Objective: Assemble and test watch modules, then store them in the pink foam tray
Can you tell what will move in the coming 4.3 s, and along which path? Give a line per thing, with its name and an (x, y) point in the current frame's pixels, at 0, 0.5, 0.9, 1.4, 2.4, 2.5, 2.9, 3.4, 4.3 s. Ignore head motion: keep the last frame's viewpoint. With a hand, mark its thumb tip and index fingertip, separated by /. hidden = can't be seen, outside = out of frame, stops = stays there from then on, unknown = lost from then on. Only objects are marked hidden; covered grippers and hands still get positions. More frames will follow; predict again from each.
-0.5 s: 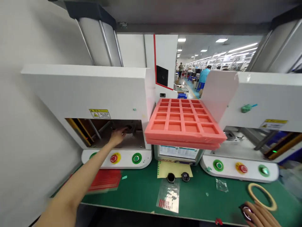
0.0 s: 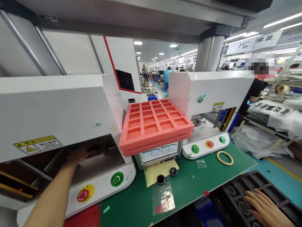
black round watch module: (161, 180) (161, 180) (161, 180) (162, 179) hidden hidden hidden outside outside
black round watch module: (219, 182) (218, 191) (191, 178) hidden hidden hidden hidden (190, 178) (190, 178)
black round watch module: (94, 150) (107, 171) (144, 203) stops
left hand: (94, 141)/(91, 141) (113, 172)/(112, 168) (145, 206)/(149, 196) (166, 180)/(164, 174) outside outside outside outside/(196, 222) outside
right hand: (246, 208)/(242, 199) (215, 191)/(212, 185) (190, 183)/(187, 174) (171, 174)/(170, 167) (174, 175)/(173, 167) (173, 174)/(173, 167) (179, 175)/(177, 168) outside/(196, 220) outside/(196, 220)

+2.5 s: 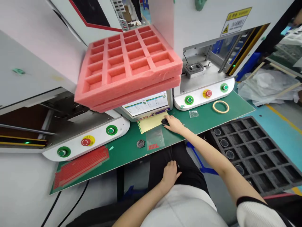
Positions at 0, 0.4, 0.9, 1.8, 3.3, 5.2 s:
black round watch module: hidden hidden (173, 164) (160, 172) (155, 129) hidden
black round watch module: (165, 121) (164, 122) (164, 122) (164, 122) (163, 122) (203, 69)
left hand: (180, 170)/(178, 164) (178, 166)/(175, 163) (167, 168)/(170, 161) (162, 176)/(155, 176) (157, 130)/(154, 127) unknown
right hand: (163, 125)/(163, 119) (167, 125)/(166, 119) (175, 167)/(171, 159) (165, 180)/(162, 166) (162, 124)/(161, 119) (201, 73)/(203, 69)

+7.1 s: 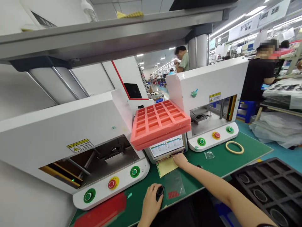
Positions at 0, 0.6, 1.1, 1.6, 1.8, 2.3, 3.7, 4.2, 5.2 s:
black round watch module: (160, 191) (177, 206) outside outside outside outside outside outside (180, 222)
left hand: (161, 194)/(163, 186) (177, 205)/(179, 202) outside outside outside outside outside outside outside/(178, 215)
right hand: (172, 161)/(172, 157) (186, 205)/(182, 206) outside outside outside outside outside outside outside

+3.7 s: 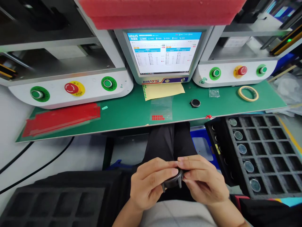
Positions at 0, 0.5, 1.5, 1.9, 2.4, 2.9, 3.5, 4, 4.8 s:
black round watch module: (173, 180) (164, 165) (158, 146) (159, 150) (176, 147) (174, 146) (183, 152) (291, 179) (273, 184)
small red sticker: hidden (178, 169) hidden hidden (154, 179) (152, 175) (164, 185) (172, 151) (173, 155)
left hand: (169, 181)/(177, 171) (163, 163)/(165, 153) (161, 150)/(160, 139) (163, 153)/(163, 142) (176, 145)/(175, 144) (175, 143)/(175, 146) (179, 152)/(173, 146) (189, 142)/(184, 142) (186, 145)/(185, 145)
right hand: (186, 175)/(183, 179) (183, 174)/(178, 174) (155, 195)/(161, 184) (165, 173)/(169, 168) (185, 147)/(184, 142) (204, 130)/(203, 128) (181, 156)/(177, 146) (282, 176)/(280, 173) (199, 107)/(205, 100)

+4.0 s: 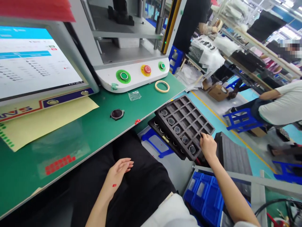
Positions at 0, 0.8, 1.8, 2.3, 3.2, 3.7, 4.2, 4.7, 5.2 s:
black round watch module: (117, 114) (117, 114) (68, 222) outside outside outside outside outside outside
black round watch module: (202, 136) (197, 145) stops
small red sticker: (114, 185) (121, 186) outside hidden hidden hidden hidden hidden hidden
left hand: (131, 160)/(130, 160) (132, 163)/(132, 163) (88, 207)/(98, 195) outside outside outside outside outside outside/(48, 218)
right hand: (200, 135)/(199, 133) (123, 119)/(126, 108) (96, 209)/(86, 201) (103, 224)/outside outside outside/(70, 226) (98, 226)/outside (97, 219)/outside outside

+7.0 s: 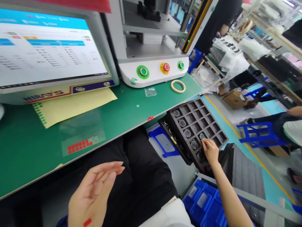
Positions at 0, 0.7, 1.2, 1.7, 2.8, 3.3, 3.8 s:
black round watch module: (202, 136) (179, 163) (179, 163) (179, 163) (179, 163) hidden hidden
small red sticker: (87, 222) hidden hidden hidden hidden hidden outside
left hand: (116, 168)/(113, 164) (71, 202)/outside (64, 206)/outside (55, 212)/outside (61, 210)/outside (48, 216)/outside unknown
right hand: (203, 140)/(203, 140) outside outside outside outside unknown

